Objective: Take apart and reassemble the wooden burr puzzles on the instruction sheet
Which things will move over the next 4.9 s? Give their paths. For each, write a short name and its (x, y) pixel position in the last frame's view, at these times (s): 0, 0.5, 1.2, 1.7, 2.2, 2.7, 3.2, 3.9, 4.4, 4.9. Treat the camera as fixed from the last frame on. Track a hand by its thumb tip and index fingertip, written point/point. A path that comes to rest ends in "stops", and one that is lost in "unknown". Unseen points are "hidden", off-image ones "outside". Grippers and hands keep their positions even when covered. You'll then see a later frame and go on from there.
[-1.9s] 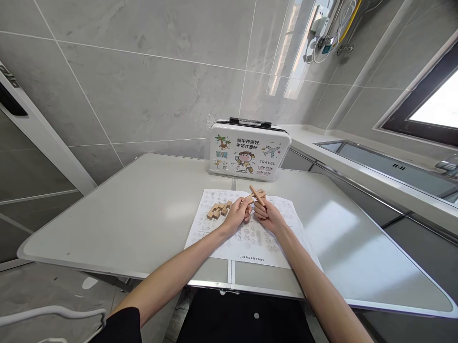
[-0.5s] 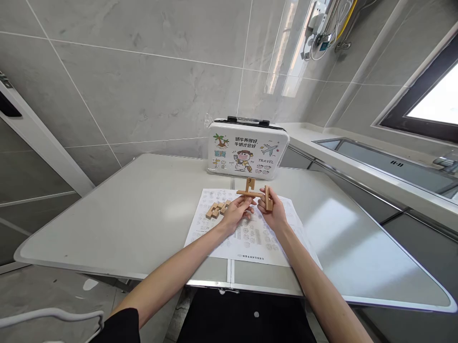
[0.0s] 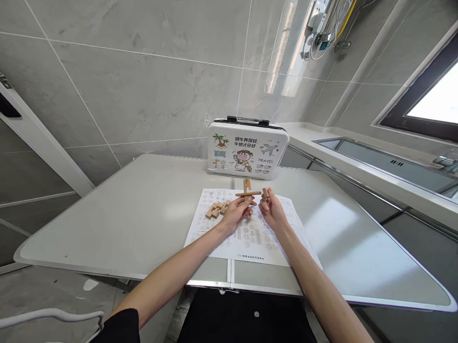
dark wooden cross burr puzzle: (248, 192) (249, 193) (246, 192) (248, 193) (251, 197) (251, 200) (252, 201) (255, 201) (250, 196) (253, 199)
dark notched wooden piece: (266, 194) (264, 195) (256, 192) (256, 193) hidden hidden hidden hidden hidden hidden
left hand: (253, 198)/(254, 201) (254, 200)/(255, 204) (252, 197)/(255, 200) (253, 200)/(255, 203) (259, 205)/(259, 216) (262, 209)/(268, 204) (265, 211)/(265, 219) (265, 210)/(259, 226) (258, 202)/(258, 215) (262, 206)/(263, 220)
right hand: (268, 188)/(268, 198) (269, 188)/(264, 190) (264, 189)/(261, 197) (261, 189)/(263, 202) (260, 192)/(265, 207) (254, 194)/(256, 205) (255, 194)/(255, 200) (257, 196)/(260, 201) (256, 196)/(259, 203) (258, 196)/(262, 205)

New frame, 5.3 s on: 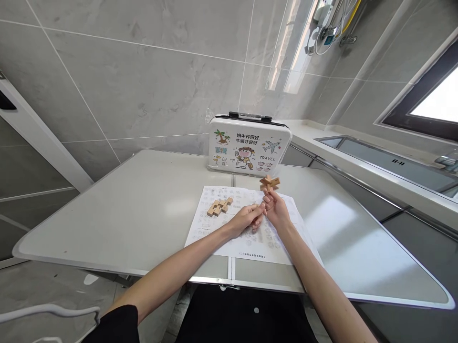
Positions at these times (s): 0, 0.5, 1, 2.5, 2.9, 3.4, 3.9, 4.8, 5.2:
dark wooden cross burr puzzle: (270, 184) (287, 194) stops
light wooden burr puzzle: (219, 206) (219, 206) (219, 206) (217, 200) (216, 195) (221, 194) (222, 199) stops
light notched wooden piece: hidden hidden hidden (228, 206) (229, 200) (230, 193) (227, 199) hidden hidden
left hand: (265, 205)/(265, 216) (270, 211)/(265, 218) (271, 214)/(266, 219) (218, 210)/(219, 190) (220, 201)/(216, 186) (225, 204)/(221, 189) (230, 210)/(226, 193) (230, 215)/(227, 196) (229, 215)/(227, 196)
right hand: (268, 189)/(270, 191) (280, 190)/(282, 193) (281, 186)/(279, 193) (224, 210)/(226, 204) (237, 201)/(233, 198) (240, 197)/(234, 192) (235, 202)/(232, 198) stops

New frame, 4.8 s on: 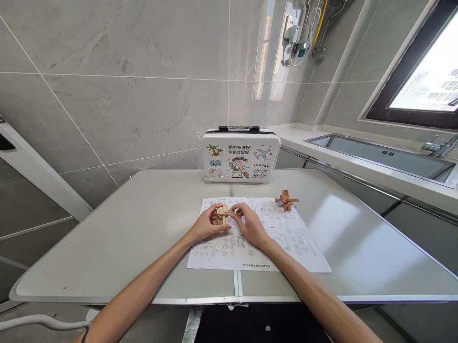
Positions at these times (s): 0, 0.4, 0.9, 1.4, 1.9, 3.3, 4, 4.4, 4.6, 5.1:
light wooden burr puzzle: (223, 213) (223, 213) (215, 205) (214, 205) (218, 207) (224, 216) (225, 215) (226, 216) (229, 209) (266, 197)
light notched wooden piece: (220, 224) (220, 224) (220, 224) (225, 223) (233, 218) hidden hidden hidden hidden hidden
left hand: (231, 228)/(227, 208) (231, 228)/(227, 208) (223, 213)/(217, 200) (222, 211)/(217, 200) (227, 217)/(220, 202) (232, 229)/(230, 209) (230, 228)/(229, 206) (230, 228)/(231, 205) (229, 223)/(227, 202) (227, 218)/(227, 209)
right hand: (234, 215)/(231, 212) (233, 215)/(232, 212) (230, 220)/(229, 214) (225, 233)/(222, 226) (231, 219)/(231, 217) (231, 221)/(227, 216) (231, 215)/(232, 220) (232, 215)/(236, 226) (235, 208)/(236, 219) (264, 195)/(263, 201)

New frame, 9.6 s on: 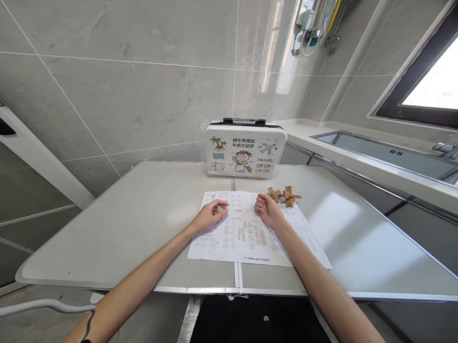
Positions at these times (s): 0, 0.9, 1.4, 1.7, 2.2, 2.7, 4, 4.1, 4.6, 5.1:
dark wooden cross burr puzzle: (289, 196) (289, 196) (289, 196) (289, 194) (290, 194) (289, 192) (231, 208) stops
left hand: (229, 211)/(229, 207) (229, 211)/(229, 207) (229, 211)/(229, 207) (229, 211)/(229, 208) (229, 211)/(229, 208) (229, 211)/(229, 208) (233, 222)/(231, 196) (233, 223)/(231, 197) stops
right hand: (258, 195)/(263, 196) (259, 195)/(263, 196) (274, 188)/(274, 196) (286, 188)/(281, 196) (285, 191)/(284, 196) (282, 187)/(282, 195) (233, 216)/(236, 224) (233, 217)/(233, 223) (235, 212)/(240, 217) (238, 205)/(246, 217)

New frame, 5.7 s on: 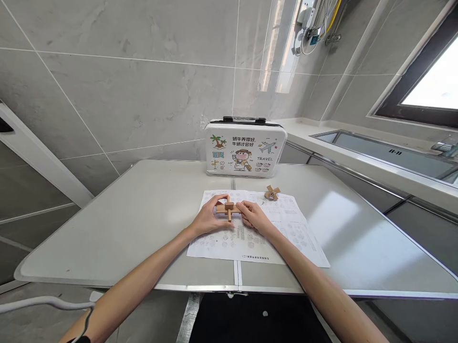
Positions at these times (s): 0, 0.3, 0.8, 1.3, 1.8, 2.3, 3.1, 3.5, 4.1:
right hand: (237, 203)/(244, 212) (238, 201)/(244, 210) (238, 202)/(239, 211) (238, 205)/(239, 212) (243, 197)/(239, 203) (236, 207)/(236, 209) stops

